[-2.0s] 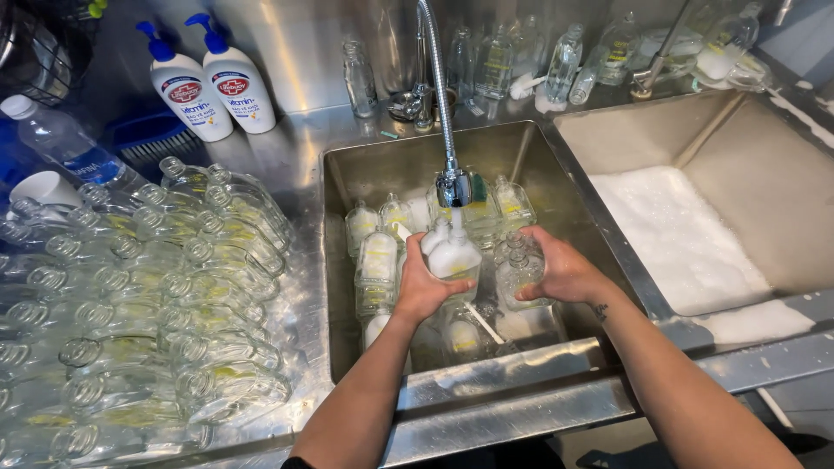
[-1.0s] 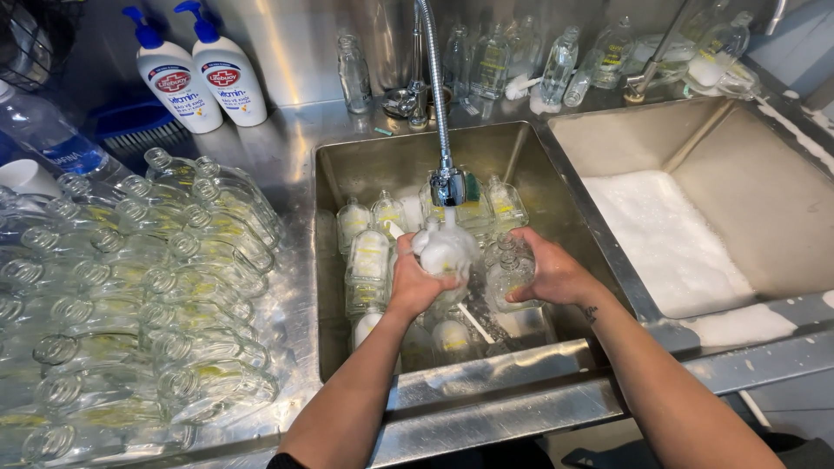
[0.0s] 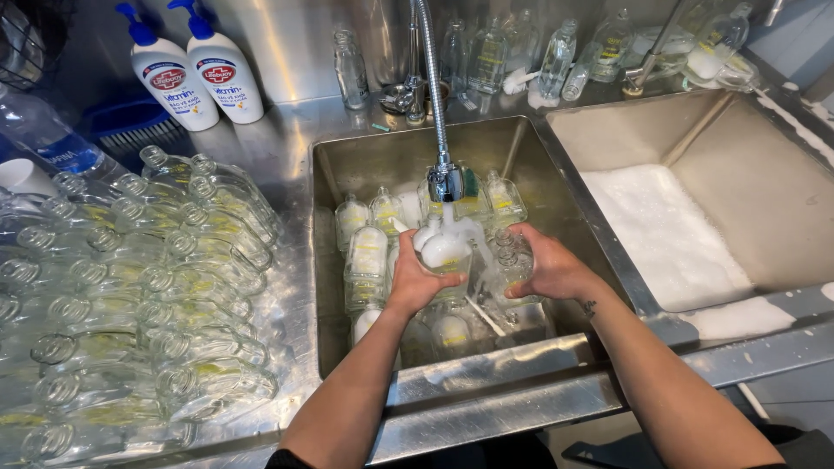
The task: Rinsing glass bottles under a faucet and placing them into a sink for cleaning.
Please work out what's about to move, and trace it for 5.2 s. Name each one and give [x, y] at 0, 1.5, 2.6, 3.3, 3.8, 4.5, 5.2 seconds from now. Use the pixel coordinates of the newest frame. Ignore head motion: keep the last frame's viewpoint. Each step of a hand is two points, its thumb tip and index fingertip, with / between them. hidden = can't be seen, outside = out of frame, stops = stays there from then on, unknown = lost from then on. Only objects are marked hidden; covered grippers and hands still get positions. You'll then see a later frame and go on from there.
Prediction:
pair of clear glass bottles with yellow print: [443, 251] [448, 267] [454, 281] [436, 266] stops
left hand: [467, 278]/[425, 234] [469, 307]/[435, 252] [472, 315]/[436, 263] [458, 290]/[415, 252] stops

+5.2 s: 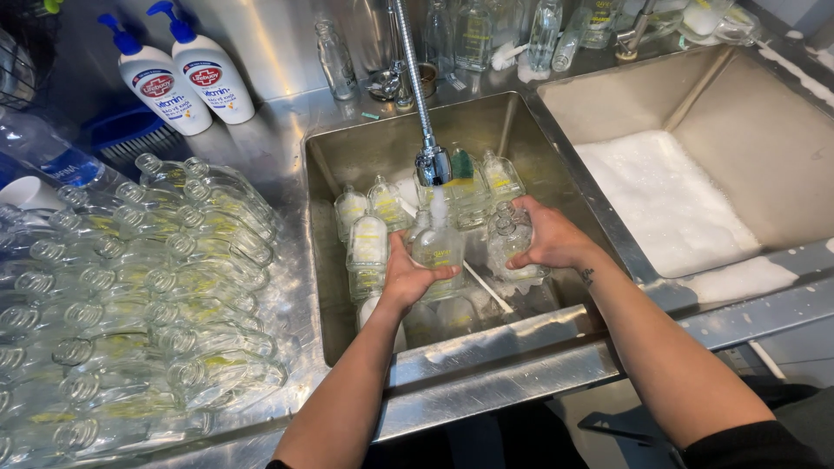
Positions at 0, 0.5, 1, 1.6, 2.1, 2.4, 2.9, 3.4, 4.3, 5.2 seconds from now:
pair of clear glass bottles with yellow print: [435, 246] [436, 247] [446, 257] [444, 253] [420, 230] [363, 188] [357, 188] [370, 178] [369, 185] [369, 185]
pair of clear glass bottles with yellow print: [509, 238] [509, 239] [510, 240] [512, 241] [509, 245] [458, 245] [449, 241] [440, 238] [446, 247] [447, 251]
left hand: [458, 271]/[417, 236] [458, 269]/[418, 232] [470, 283]/[433, 234] [466, 279]/[426, 233] [446, 257]/[399, 217] [340, 223]/[350, 161] [342, 221]/[372, 173] [382, 203]/[398, 167] [398, 207]/[409, 173] [403, 204]/[412, 172]
right hand: [507, 272]/[510, 212] [507, 273]/[511, 215] [509, 269]/[512, 212] [508, 272]/[512, 214] [500, 269]/[505, 213] [463, 274]/[456, 214] [453, 271]/[449, 206] [448, 277]/[444, 215] [451, 280]/[444, 220] [451, 284]/[444, 224]

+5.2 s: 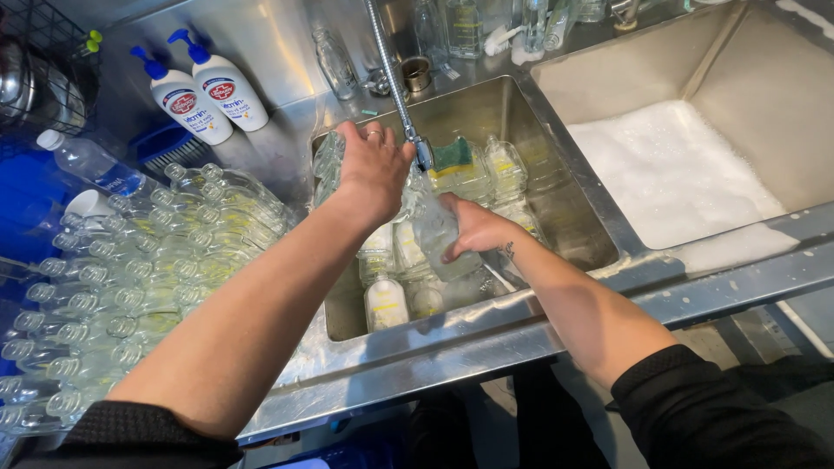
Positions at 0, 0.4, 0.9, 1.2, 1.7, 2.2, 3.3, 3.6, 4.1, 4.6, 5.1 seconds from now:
pair of clear glass bottles with yellow print: [354, 176] [345, 174] [341, 168] [340, 164] [343, 169] [349, 203] [349, 213] [346, 214] [343, 213] [346, 213] [339, 210]
left hand: [386, 191]/[394, 161] [393, 193]/[395, 160] [391, 180]/[399, 158] [389, 178]/[399, 158] [393, 192]/[397, 177] [341, 252]/[342, 171] [355, 197]/[333, 210] [347, 189]/[337, 204] [323, 195]/[335, 214] [326, 196]/[338, 198] [314, 197]/[329, 198]

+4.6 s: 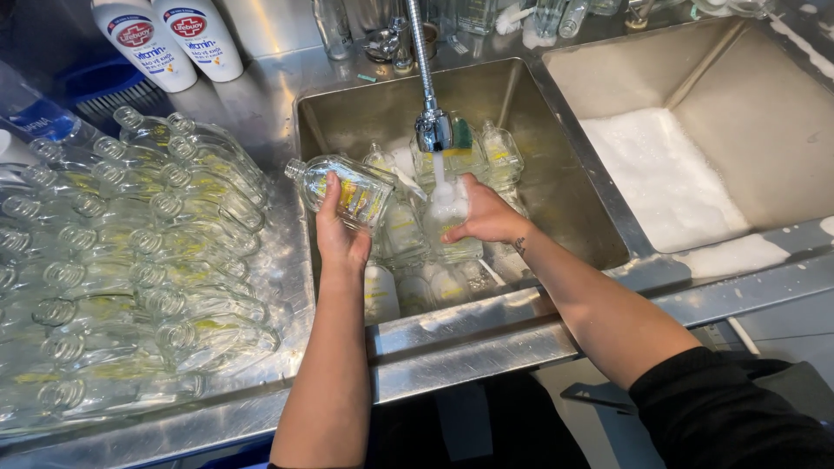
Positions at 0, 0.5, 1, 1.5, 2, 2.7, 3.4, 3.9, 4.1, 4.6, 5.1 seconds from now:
pair of clear glass bottles with yellow print: [345, 193] [342, 190] [344, 190] [345, 190] [346, 190] [346, 189] [347, 189] [348, 188] [347, 189] [345, 188] [366, 200]
pair of clear glass bottles with yellow print: [451, 220] [450, 219] [448, 222] [446, 222] [446, 222] [453, 228] [459, 239] [449, 224] [447, 223] [442, 225] [479, 190]
left hand: [328, 171]/[333, 175] [317, 172]/[327, 174] [318, 174]/[329, 178] [322, 172]/[335, 177] [328, 169]/[337, 176] [330, 169]/[335, 175] [332, 165]/[337, 173] [330, 167]/[338, 176] [332, 167]/[338, 176] [332, 169]/[334, 172] [376, 181]/[330, 182]
right hand: [445, 242]/[457, 190] [444, 242]/[454, 191] [441, 242]/[452, 191] [443, 242]/[453, 193] [443, 242]/[453, 192] [459, 253]/[458, 203] [454, 258]/[439, 202] [443, 244]/[453, 191] [440, 242]/[452, 189] [435, 230]/[451, 195] [496, 146]/[484, 171]

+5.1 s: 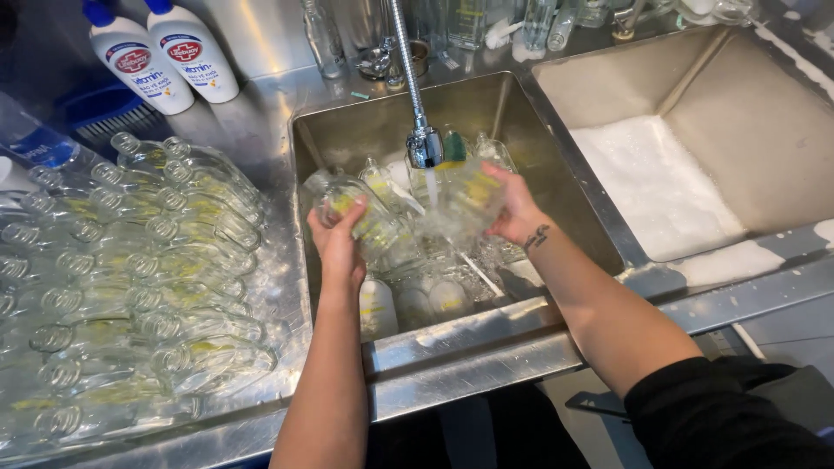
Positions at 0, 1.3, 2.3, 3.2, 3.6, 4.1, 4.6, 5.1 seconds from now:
pair of clear glass bottles with yellow print: [357, 216] [434, 245] [433, 246] [432, 245] [434, 246] [433, 246] [424, 225] [428, 226]
pair of clear glass bottles with yellow print: [469, 202] [527, 148] [539, 145] [548, 134] [547, 134] [547, 136] [538, 142] [534, 145]
left hand: [366, 197]/[321, 199] [453, 264]/[424, 214] [455, 262]/[423, 214] [457, 260]/[423, 212] [459, 263]/[428, 216] [459, 261]/[426, 213] [449, 230]/[401, 204] [452, 229]/[405, 200]
right hand: [484, 158]/[474, 182] [564, 147]/[525, 161] [572, 157]/[524, 169] [581, 141]/[531, 145] [581, 141]/[532, 143] [583, 137]/[531, 144] [568, 129]/[525, 144] [560, 127]/[520, 144]

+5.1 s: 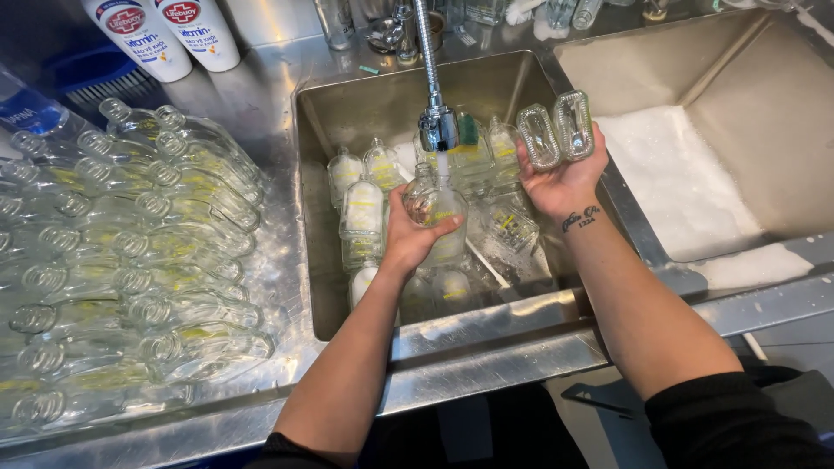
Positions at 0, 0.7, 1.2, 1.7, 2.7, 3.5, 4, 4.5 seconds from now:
pair of clear glass bottles with yellow print: [435, 214] [436, 214] [437, 214] [436, 215] [435, 208] [447, 215] [458, 202] [464, 190]
left hand: [461, 219]/[413, 186] [464, 219]/[416, 184] [463, 219]/[414, 184] [461, 221]/[411, 184] [464, 218]/[417, 183] [470, 240]/[430, 187] [478, 230]/[438, 179] [470, 220]/[480, 178]
right hand: [586, 115]/[539, 131] [592, 115]/[541, 128] [592, 114]/[542, 127] [593, 113]/[544, 125] [593, 117]/[547, 133] [594, 118]/[547, 131] [592, 113]/[551, 125] [577, 106]/[588, 98]

